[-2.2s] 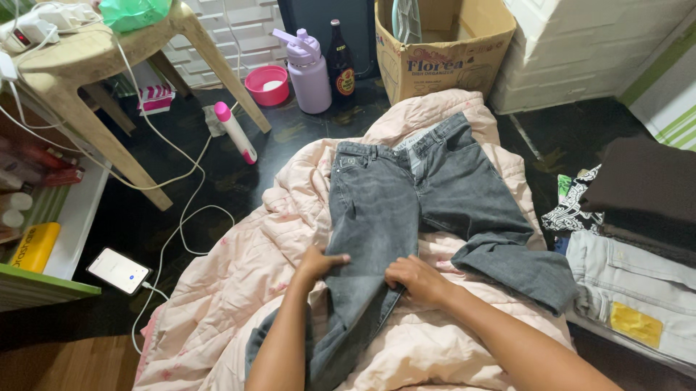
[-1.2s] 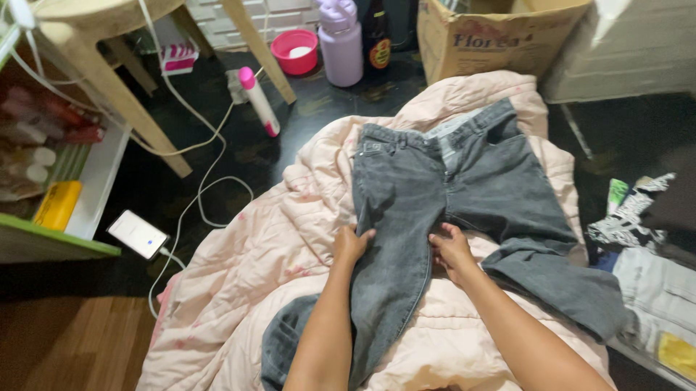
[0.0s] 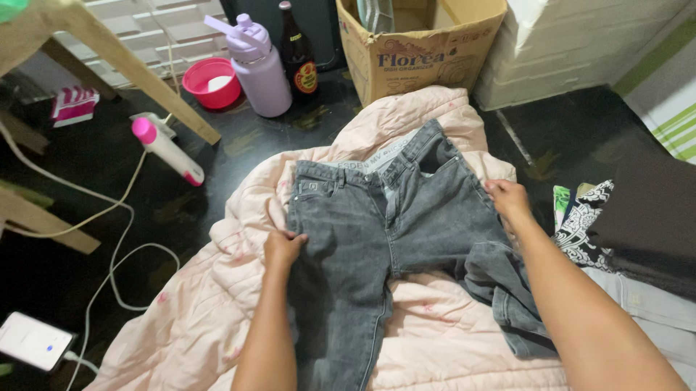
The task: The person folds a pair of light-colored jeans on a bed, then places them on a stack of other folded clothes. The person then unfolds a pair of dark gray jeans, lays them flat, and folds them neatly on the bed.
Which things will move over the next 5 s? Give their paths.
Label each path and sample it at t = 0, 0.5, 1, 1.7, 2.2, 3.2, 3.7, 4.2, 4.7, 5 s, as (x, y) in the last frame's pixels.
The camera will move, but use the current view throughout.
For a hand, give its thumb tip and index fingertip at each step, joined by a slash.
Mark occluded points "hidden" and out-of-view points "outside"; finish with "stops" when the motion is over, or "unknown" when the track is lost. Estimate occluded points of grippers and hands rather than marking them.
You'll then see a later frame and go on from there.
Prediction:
dark gray jeans: (389, 258) (388, 256) (384, 234) (392, 236) (384, 237) (395, 230) (401, 235) (389, 237) (391, 226) (387, 198)
left hand: (304, 237)/(291, 240) (304, 215)/(300, 230) (296, 207)/(277, 194) (398, 193)/(390, 189) (372, 191)/(363, 188) (414, 134)/(399, 117) (427, 100)/(422, 102) (310, 182)/(295, 188) (317, 163)/(305, 161) (327, 135)/(300, 118)
right hand: (489, 183)/(486, 183) (459, 155)/(445, 174) (458, 156)/(474, 147) (410, 154)/(404, 142) (392, 156)/(377, 137) (471, 181)/(483, 176) (480, 202)/(494, 199) (467, 175)/(485, 153) (453, 138)/(462, 128) (443, 122)/(461, 89)

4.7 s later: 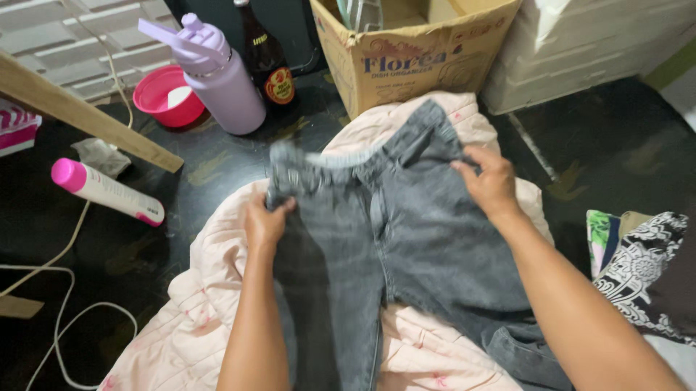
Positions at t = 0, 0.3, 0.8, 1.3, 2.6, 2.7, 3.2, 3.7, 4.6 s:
dark gray jeans: (386, 277) (380, 249) (378, 254) (376, 259) (372, 307) (372, 310) (372, 297) (370, 312) (370, 313)
left hand: (293, 202)/(278, 199) (301, 173)/(265, 154) (326, 264)/(300, 237) (276, 316)/(251, 289) (220, 381)/(217, 389) (223, 389)/outside outside outside outside
right hand: (456, 165)/(466, 153) (443, 149)/(465, 110) (404, 244)/(404, 208) (418, 276)/(420, 241) outside outside outside outside outside

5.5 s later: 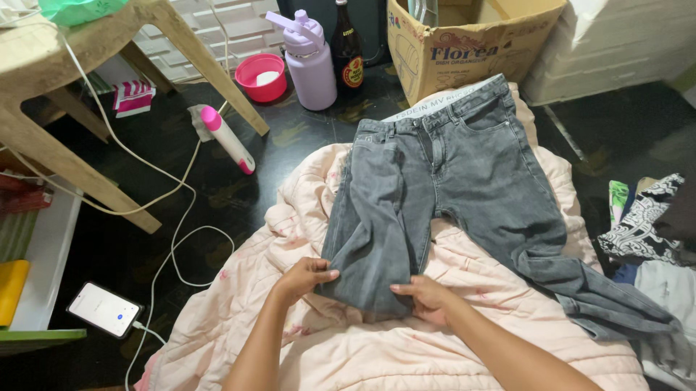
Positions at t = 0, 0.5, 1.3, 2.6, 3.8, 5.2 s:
dark gray jeans: (437, 204) (440, 203) (441, 186) (442, 188) (439, 194) (440, 204)
left hand: (337, 275)/(337, 277) (329, 288)/(325, 295) (337, 299)/(335, 289) (333, 250)/(330, 259) (349, 273)/(347, 276) (402, 311)/(371, 264)
right hand: (393, 284)/(385, 283) (396, 312)/(394, 310) (407, 209)/(407, 213) (362, 170)/(373, 149) (392, 259)/(386, 273) (394, 257)/(383, 265)

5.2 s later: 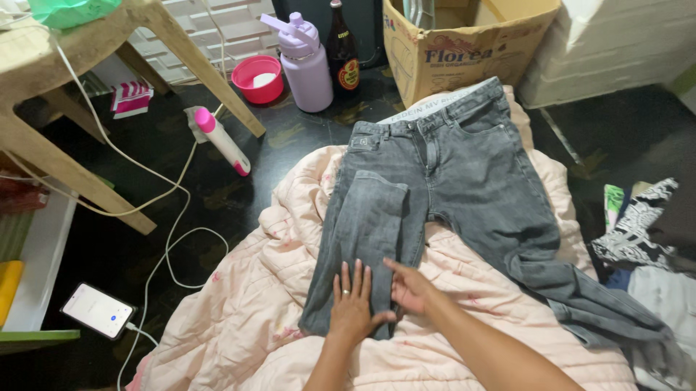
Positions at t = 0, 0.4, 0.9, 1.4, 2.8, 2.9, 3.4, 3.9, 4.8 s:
dark gray jeans: (433, 209) (438, 199) (424, 203) (423, 201) (417, 219) (417, 219) (426, 222) (429, 221) (435, 221)
left hand: (393, 316)/(363, 268) (394, 325)/(364, 269) (329, 278)/(313, 268) (324, 278)/(311, 279) (316, 285)/(323, 286) (318, 284)/(325, 287) (322, 278)/(330, 283) (316, 303)/(322, 293) (328, 334)/(322, 312)
right hand: (386, 262)/(376, 269) (397, 189)/(397, 187) (336, 275)/(321, 243) (368, 214)/(371, 185) (391, 324)/(383, 319) (390, 310)/(382, 308) (385, 326)/(388, 304) (376, 355)/(378, 325) (393, 348)/(384, 337)

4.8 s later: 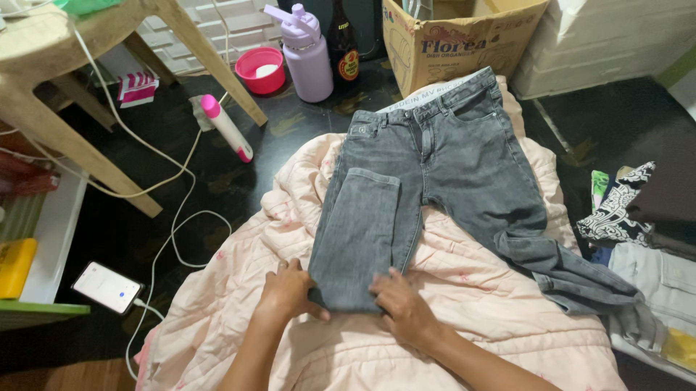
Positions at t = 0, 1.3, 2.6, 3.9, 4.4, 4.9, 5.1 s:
dark gray jeans: (426, 195) (424, 185) (433, 183) (456, 184) (465, 180) (470, 175) (476, 173)
left hand: (325, 301)/(320, 282) (331, 196)/(325, 203) (397, 232)/(369, 205) (527, 277)/(494, 258) (575, 242)/(576, 211) (591, 264)/(588, 269) (564, 223)/(584, 256)
right hand: (386, 314)/(378, 303) (397, 211)/(398, 213) (454, 229)/(456, 203) (666, 292)/(676, 309) (668, 303)/(641, 291) (642, 311)/(627, 287) (654, 223)/(626, 224)

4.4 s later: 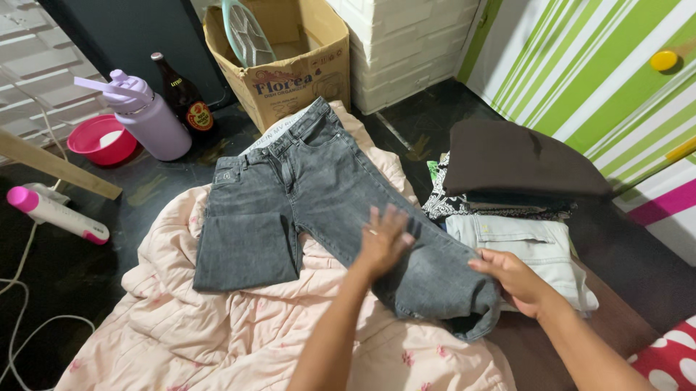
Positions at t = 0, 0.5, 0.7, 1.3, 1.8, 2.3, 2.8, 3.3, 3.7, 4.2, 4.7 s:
left hand: (409, 240)/(404, 213) (423, 255)/(430, 257) (396, 227)/(419, 249) (362, 233)/(381, 234) (351, 242)/(379, 251) (380, 272)/(382, 271) (382, 284)/(384, 285) (390, 299)/(391, 293) (391, 303)/(385, 286) (392, 303)/(383, 266) (368, 260)/(349, 236)
right hand: (473, 271)/(460, 266) (452, 286)/(445, 268) (434, 215)/(426, 218) (416, 221)/(413, 224) (432, 229)/(433, 234) (432, 245)/(433, 247) (443, 245)/(444, 247) (424, 247)/(432, 248) (433, 246)/(437, 249) (413, 220)/(412, 215) (417, 229)/(405, 213)

